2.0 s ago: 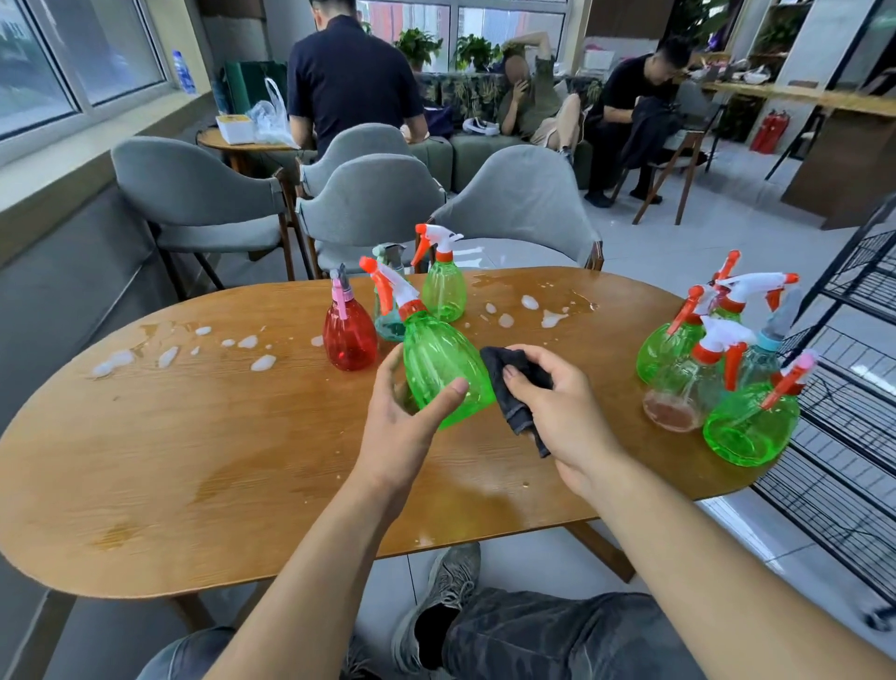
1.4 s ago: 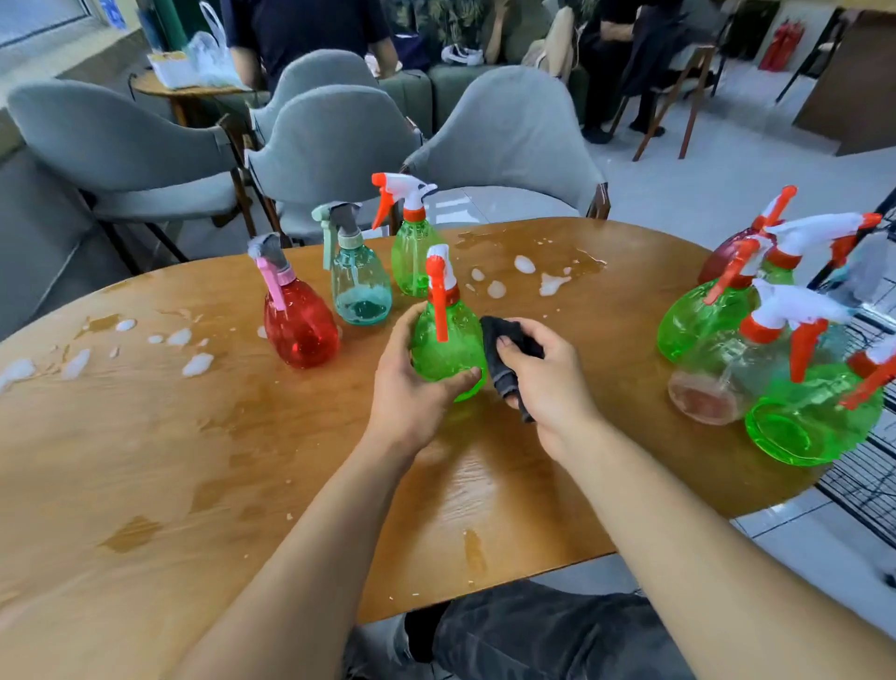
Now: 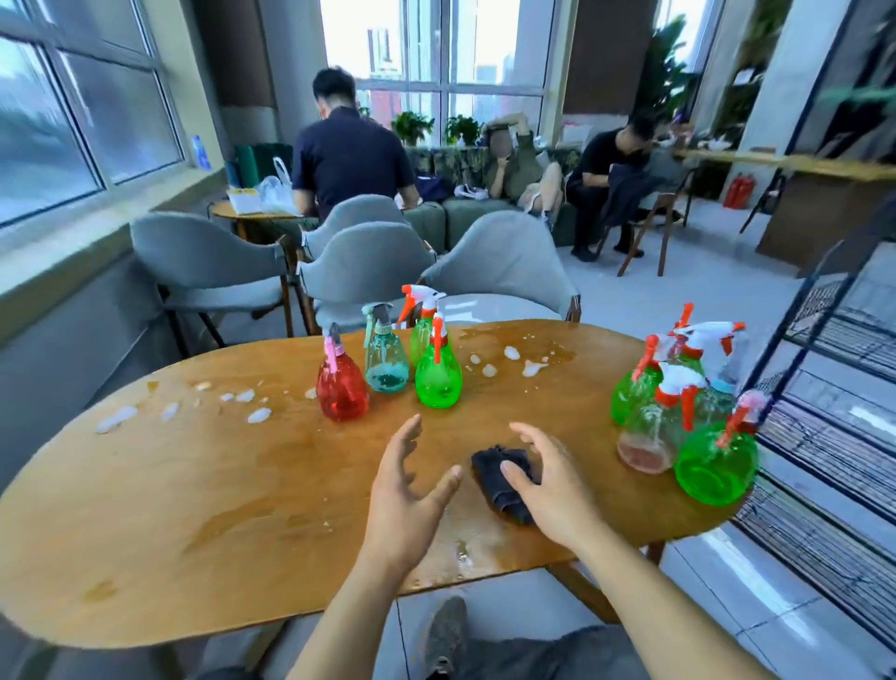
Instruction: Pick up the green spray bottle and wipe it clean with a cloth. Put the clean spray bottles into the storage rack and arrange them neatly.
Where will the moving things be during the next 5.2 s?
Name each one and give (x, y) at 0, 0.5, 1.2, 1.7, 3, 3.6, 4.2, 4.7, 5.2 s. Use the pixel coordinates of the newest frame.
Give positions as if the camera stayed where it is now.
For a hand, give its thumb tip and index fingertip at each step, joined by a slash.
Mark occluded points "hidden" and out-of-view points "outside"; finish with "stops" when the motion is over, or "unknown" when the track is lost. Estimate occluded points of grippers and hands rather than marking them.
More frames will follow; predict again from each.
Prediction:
dark red spray bottle with white and orange head: (675, 336) (675, 336) (675, 336) (675, 336) (693, 353) (829, 337) outside (891, 334) (890, 336)
green spray bottle with white and orange head: (690, 359) (690, 359) (690, 359) (690, 359) (690, 359) (726, 337) (895, 250) (858, 311) (845, 315)
left hand: (460, 468)/(420, 413) (438, 469)/(408, 419) (543, 266)/(522, 219) (669, 245)/(656, 197) (701, 339)/(689, 323) (726, 303)/(713, 299) outside (886, 270)/(874, 265) (888, 265)/(854, 263)
right hand: (506, 462)/(507, 425) (473, 448)/(472, 423) (556, 269)/(551, 249) (727, 251)/(717, 227) (715, 307)/(709, 307) (879, 278)/(875, 277) outside outside outside

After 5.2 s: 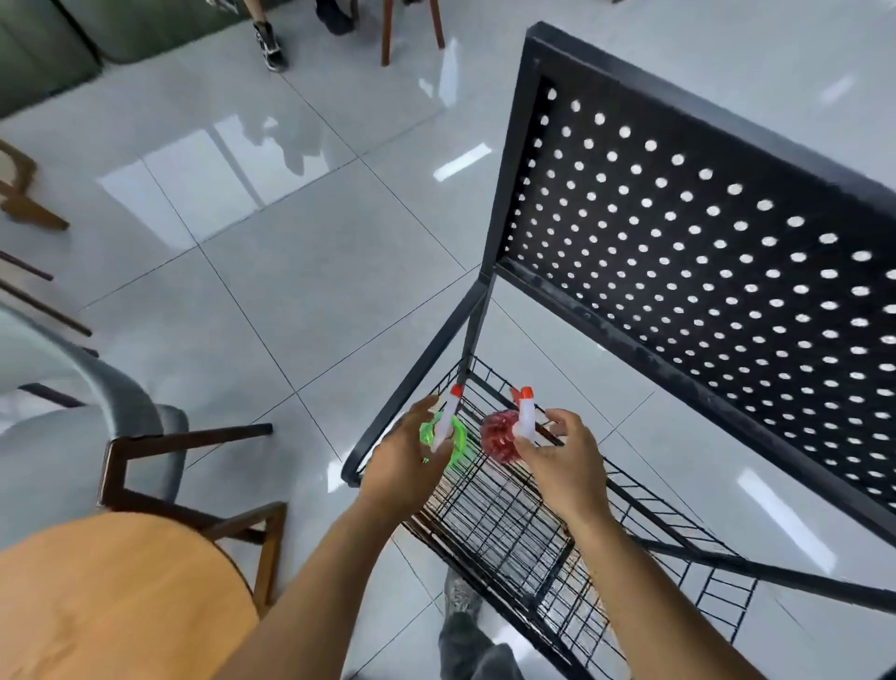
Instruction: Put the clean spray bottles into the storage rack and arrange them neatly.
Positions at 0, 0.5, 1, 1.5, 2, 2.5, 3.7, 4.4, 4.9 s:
green spray bottle with white and orange head: outside outside outside outside outside outside (538, 499) stops
clear pinkish spray bottle: outside outside outside outside outside outside (482, 489) (475, 488) (475, 488)
left hand: (453, 435)/(434, 393) (273, 600)/(257, 538) outside outside outside outside (491, 485)/(502, 456) (407, 547)/(391, 490) outside
right hand: (517, 435)/(542, 411) (342, 590)/(360, 530) outside outside outside outside (551, 502)/(553, 492) (447, 549)/(452, 518) outside

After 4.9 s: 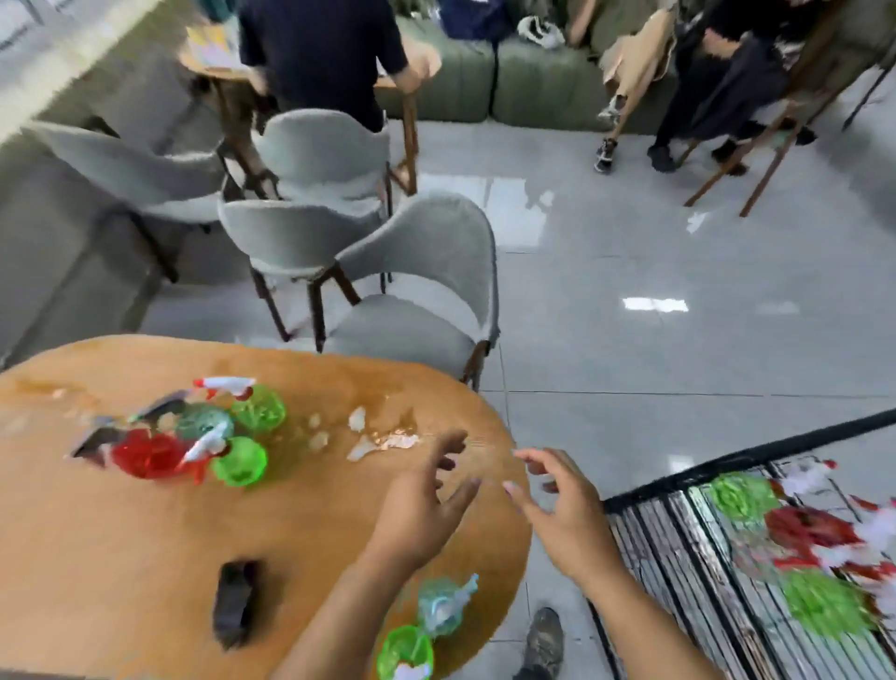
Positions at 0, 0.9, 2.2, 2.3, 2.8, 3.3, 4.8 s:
green spray bottle with white and orange head: (239, 460) (239, 460) (519, 456) (584, 481) (881, 661) outside (877, 640)
light green spray bottle with white and orange head: (258, 408) (258, 408) (592, 475) (659, 512) outside outside outside
left hand: (476, 476)/(466, 435) (208, 442)/(185, 425) (520, 442)/(540, 416) (602, 466)/(619, 445) outside outside (714, 494)/(709, 450)
right hand: (505, 488)/(512, 462) (244, 396)/(236, 372) (615, 471)/(617, 463) (692, 512)/(693, 510) outside outside (740, 509)/(754, 483)

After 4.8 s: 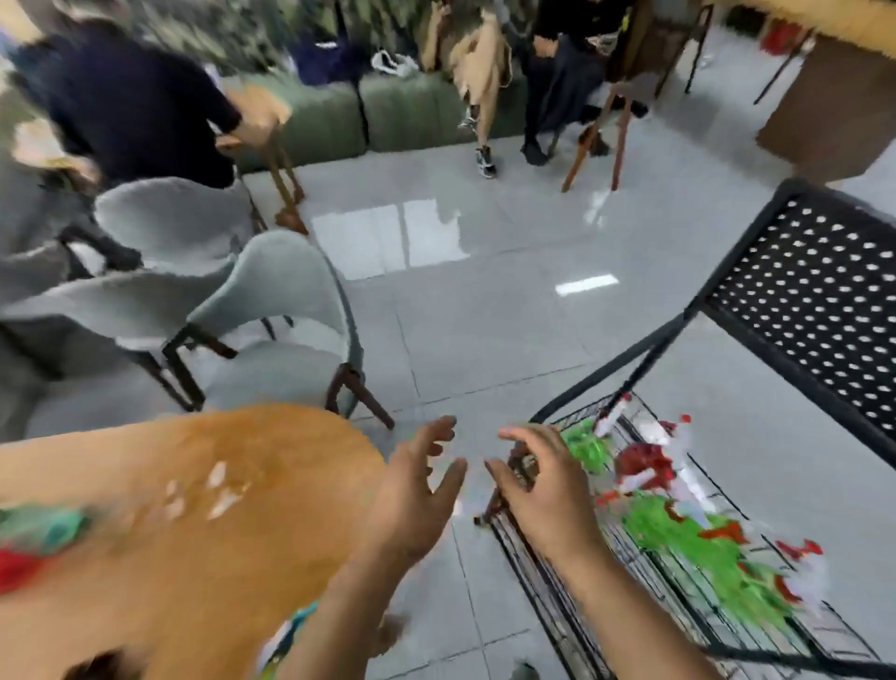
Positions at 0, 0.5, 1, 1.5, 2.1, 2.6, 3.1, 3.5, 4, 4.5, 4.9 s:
red spray bottle with gray and pink head: (14, 568) (14, 568) (14, 568) (21, 562) (70, 513) (319, 472) (610, 562) (714, 607) (711, 606) (703, 593) (703, 593)
teal spray bottle with gray head: (45, 527) (45, 527) (45, 527) (46, 533) (128, 509) (386, 529) (671, 628) (751, 653) (735, 647) (738, 650) (740, 653)
left hand: (460, 458)/(454, 418) (10, 602)/(8, 563) outside outside outside (262, 454)/(283, 422) (640, 544)/(671, 515) (759, 587)/(785, 576) (747, 596)/(772, 585) (699, 545)/(707, 504) (395, 539)/(395, 490)
right hand: (489, 465)/(496, 438) (69, 565)/(62, 543) outside outside (59, 479)/(70, 472) (352, 503)/(352, 488) (720, 605)/(741, 588) (817, 633)/(839, 624) (804, 646)/(825, 636) (731, 572)/(759, 538) (437, 554)/(451, 508)

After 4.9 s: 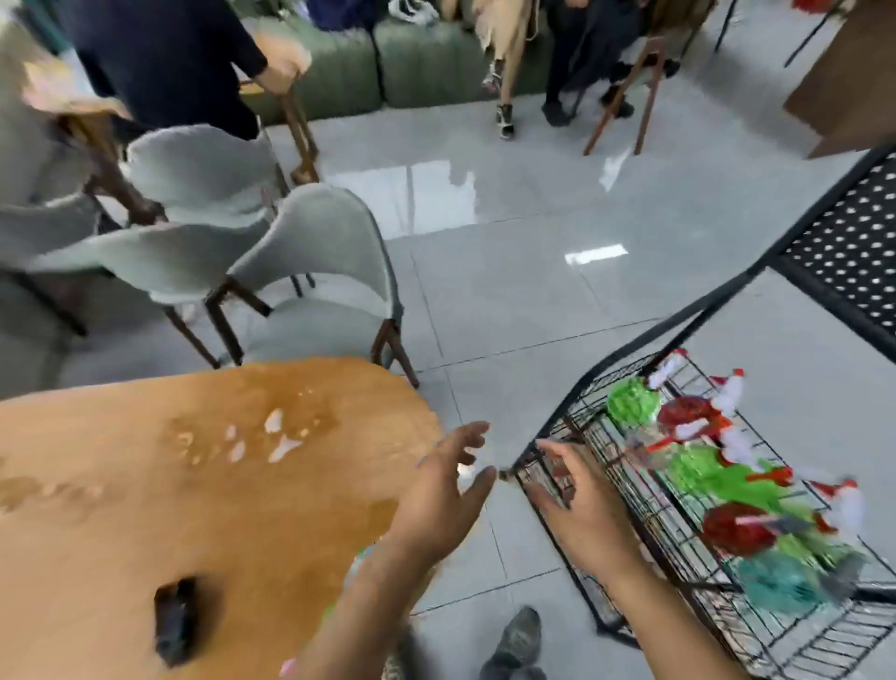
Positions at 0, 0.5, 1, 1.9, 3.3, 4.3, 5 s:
pale blue spray bottle: (363, 565) (363, 565) (373, 568) (425, 544) (710, 544) stops
green spray bottle with pink nozzle: hidden (304, 640) (336, 611) (372, 604) (694, 501) (675, 500) (675, 500)
left hand: (489, 469)/(485, 426) (300, 596)/(292, 554) (347, 618)/(351, 578) (369, 585)/(371, 564) (703, 496)/(725, 483) (554, 454)/(542, 421) (179, 612)/(162, 579)
right hand: (526, 483)/(535, 444) (357, 578)/(351, 539) (372, 567)/(359, 545) (429, 543)/(430, 519) (773, 542)/(776, 517) (598, 466)/(598, 438) (192, 597)/(198, 565)

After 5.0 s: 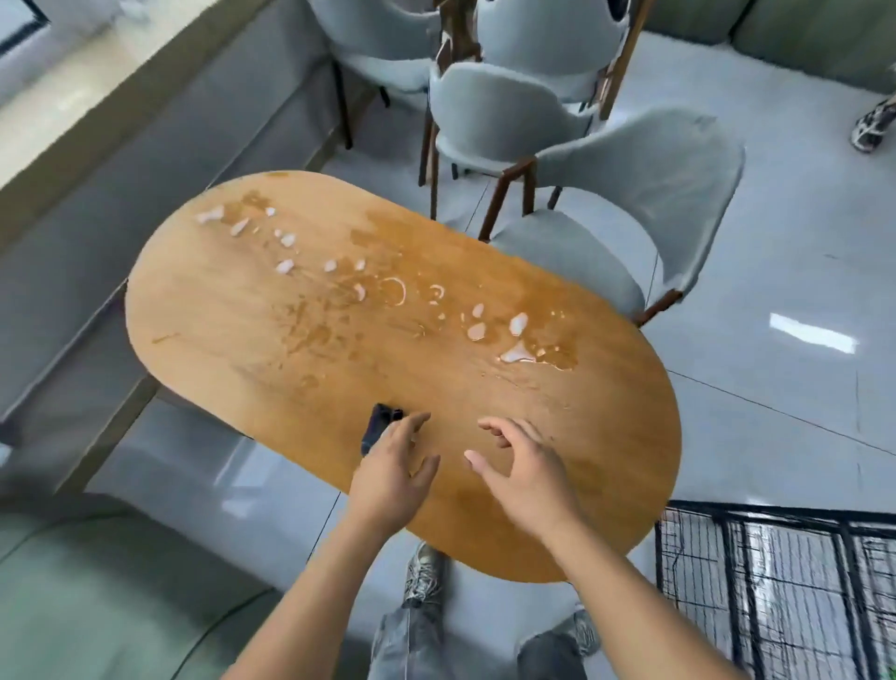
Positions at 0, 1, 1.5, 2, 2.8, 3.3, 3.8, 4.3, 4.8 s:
dark gray cloth: (379, 425) (507, 370) outside hidden hidden hidden hidden hidden hidden
left hand: (436, 451)/(430, 412) (499, 384)/(496, 319) outside unknown
right hand: (469, 453)/(476, 426) (522, 362)/(532, 340) outside unknown

